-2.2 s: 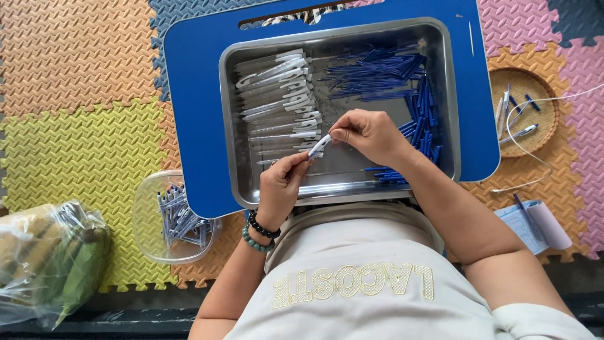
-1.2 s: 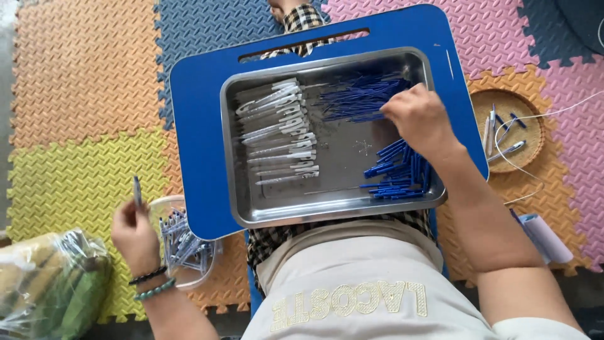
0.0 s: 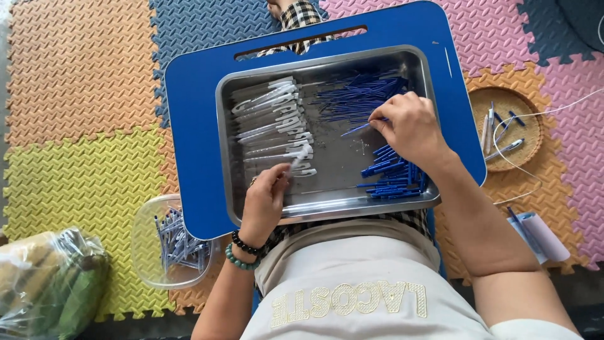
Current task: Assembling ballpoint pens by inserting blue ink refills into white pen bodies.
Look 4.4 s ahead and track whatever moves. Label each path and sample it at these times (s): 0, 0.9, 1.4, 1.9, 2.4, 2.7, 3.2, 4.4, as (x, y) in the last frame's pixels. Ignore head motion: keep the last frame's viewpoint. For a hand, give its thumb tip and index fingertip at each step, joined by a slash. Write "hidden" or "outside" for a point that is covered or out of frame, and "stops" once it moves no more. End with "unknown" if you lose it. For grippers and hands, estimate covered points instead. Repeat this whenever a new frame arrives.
white pen body: (297, 161) (299, 164) (303, 164) (307, 169) (294, 168) (300, 168) (301, 167) (293, 164)
thin blue ink refill: (361, 127) hidden hidden (372, 125) (365, 127) (368, 130) (332, 148) hidden
left hand: (286, 178)/(290, 166) (290, 183)/(294, 168) (291, 183)/(297, 167) (294, 184)/(302, 171) (291, 182)/(290, 172) (295, 184)/(294, 172) (294, 184)/(294, 172) (293, 183)/(289, 158)
right hand: (373, 123)/(374, 118) (358, 138)/(352, 133) (322, 151)/(317, 147) (322, 157)/(318, 153) (384, 120)/(385, 117) (381, 125)/(388, 121) (347, 140)/(348, 141) (388, 145)/(390, 138)

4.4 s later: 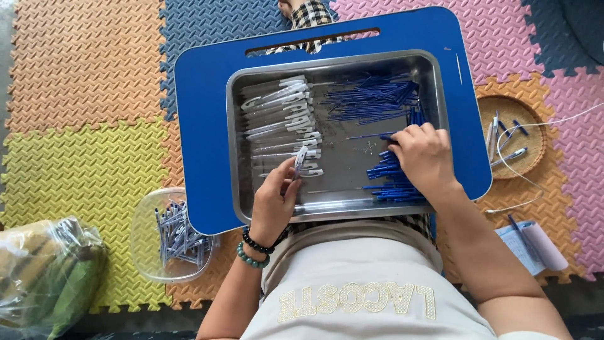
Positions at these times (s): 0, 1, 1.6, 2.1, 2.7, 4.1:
white pen body: (299, 162) (301, 166) (300, 166) (303, 163) (304, 162) (311, 166)
blue pen plunger: (388, 139) (334, 140) (334, 133) (324, 137) (323, 143) (330, 155)
left hand: (298, 181)/(296, 156) (297, 180)/(299, 162) (298, 180)/(298, 163) (299, 180)/(300, 163) (293, 177)/(295, 164) (298, 178)/(304, 167)
right hand: (393, 147)/(395, 140) (335, 140)/(330, 127) (334, 133)/(332, 107) (326, 139)/(326, 120) (330, 134)/(330, 131) (330, 154)/(326, 150)

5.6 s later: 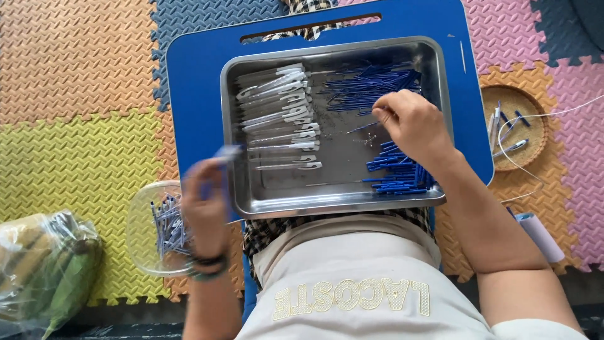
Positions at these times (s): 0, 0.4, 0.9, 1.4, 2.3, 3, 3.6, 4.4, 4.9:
white pen body: (225, 161) (160, 202) hidden hidden hidden hidden hidden hidden hidden
white pen body: (298, 165) (298, 165) (298, 168) (320, 160) (318, 159) (315, 159) (311, 161) (311, 160) (306, 161)
thin blue ink refill: (364, 127) (364, 127) (364, 127) (364, 127) hidden (375, 117) (383, 115) (358, 142) (358, 152)
left hand: (221, 175)/(220, 162) (159, 216)/(158, 212) (293, 181)/(297, 168) (311, 172)/(320, 158) (308, 175)/(317, 157) (308, 177)/(314, 160) (305, 178)/(308, 162) (305, 173)/(312, 155) (303, 171)/(307, 161)
right hand: (375, 110)/(377, 112) (357, 139)/(361, 137) (347, 148)/(343, 145) (329, 147)/(330, 137) (358, 135)/(355, 131) (378, 123)/(380, 122) (390, 98)/(387, 96) (361, 119)/(356, 106) (348, 135)/(342, 118)

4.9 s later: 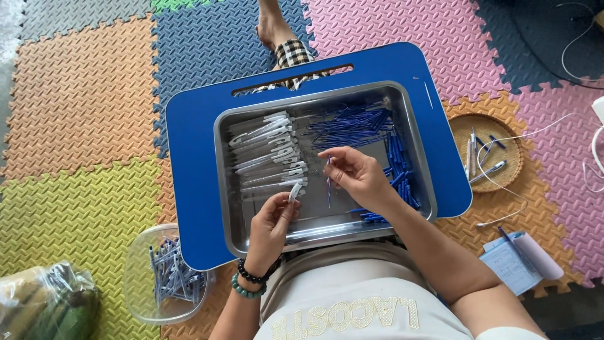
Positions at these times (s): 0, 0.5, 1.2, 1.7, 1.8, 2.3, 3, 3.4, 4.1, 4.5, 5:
white pen body: (293, 195) (296, 194) (297, 193) (297, 191) (297, 191) (298, 195) (289, 193) (306, 197) (307, 198) (310, 200) (312, 202)
thin blue ink refill: (329, 183) (320, 161) (314, 155) (312, 150) (315, 146) (300, 175) hidden hidden hidden hidden hidden
blue pen plunger: hidden hidden hidden hidden hidden hidden (372, 176) (326, 176) (320, 184) (326, 185) (334, 186)
left hand: (291, 205)/(294, 195) (295, 204)/(296, 192) (295, 202)/(296, 188) (296, 205)/(297, 188) (296, 206)/(298, 188) (296, 203)/(297, 189) (290, 200)/(290, 187) (303, 208)/(306, 191) (299, 209)/(306, 192) (301, 211)/(308, 195) (301, 211)/(311, 196)
right hand: (329, 170)/(323, 155) (332, 152)/(327, 138) (324, 141)/(321, 132) (325, 134)/(323, 122) (327, 132)/(326, 119) (311, 172)/(306, 166) (375, 192)/(376, 186) (317, 182)/(316, 176) (324, 183)/(317, 178) (326, 189)/(318, 185) (325, 196)/(328, 187)

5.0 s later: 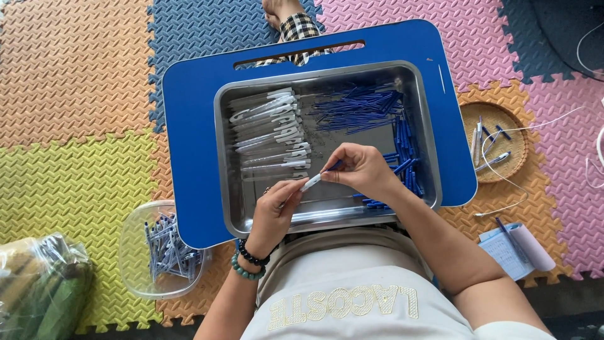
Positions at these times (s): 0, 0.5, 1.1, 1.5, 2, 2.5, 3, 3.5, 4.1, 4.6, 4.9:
white pen body: (310, 183) (308, 182) (312, 182) (314, 181) (315, 183) (317, 182) (318, 182) (231, 168) hidden hidden hidden
left hand: (298, 192)/(309, 177) (297, 191)/(306, 178) (301, 190)/(305, 181) (303, 191)/(306, 184) (304, 192)/(306, 185) (304, 191)/(308, 184) (303, 191)/(308, 185) (233, 182)/(234, 168) (172, 180)/(164, 172) (279, 164)/(280, 160) (300, 194)/(301, 183)
right hand: (323, 178)/(326, 168) (334, 166)/(332, 163) (334, 167)/(328, 167) (330, 170)/(330, 173) (329, 168)/(332, 179) (328, 163)/(339, 186) (328, 163)/(344, 186) (361, 131)/(363, 131) (358, 150)/(361, 149) (350, 150)/(348, 147) (326, 171)/(323, 166)

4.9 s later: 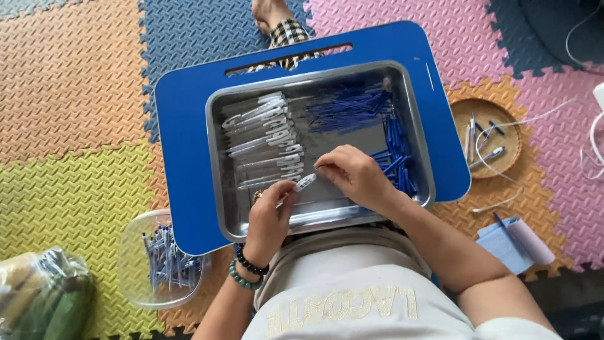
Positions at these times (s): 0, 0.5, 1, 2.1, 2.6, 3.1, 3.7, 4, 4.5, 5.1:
white pen body: (302, 184) (305, 186) (305, 183) (299, 180) (294, 179) (291, 177) (290, 175) (292, 175) (296, 178) (282, 176)
thin blue ink refill: hidden hidden hidden hidden (354, 133) (352, 136) (324, 144) (318, 154) (319, 158) hidden
left hand: (294, 195)/(296, 184) (299, 195)/(300, 185) (298, 194)/(299, 182) (296, 194)/(294, 180) (292, 190)/(293, 176) (287, 188)/(290, 176) (285, 187)/(288, 174) (287, 188)/(289, 174) (291, 189)/(293, 176) (281, 185)/(284, 174)
right hand: (320, 171)/(317, 166) (322, 176)/(318, 170) (323, 175)/(319, 169) (311, 178)/(309, 172) (366, 130)/(371, 129) (363, 135)/(368, 132) (340, 142)/(337, 140) (329, 142)/(325, 143) (331, 141)/(325, 147) (372, 156)/(374, 154)

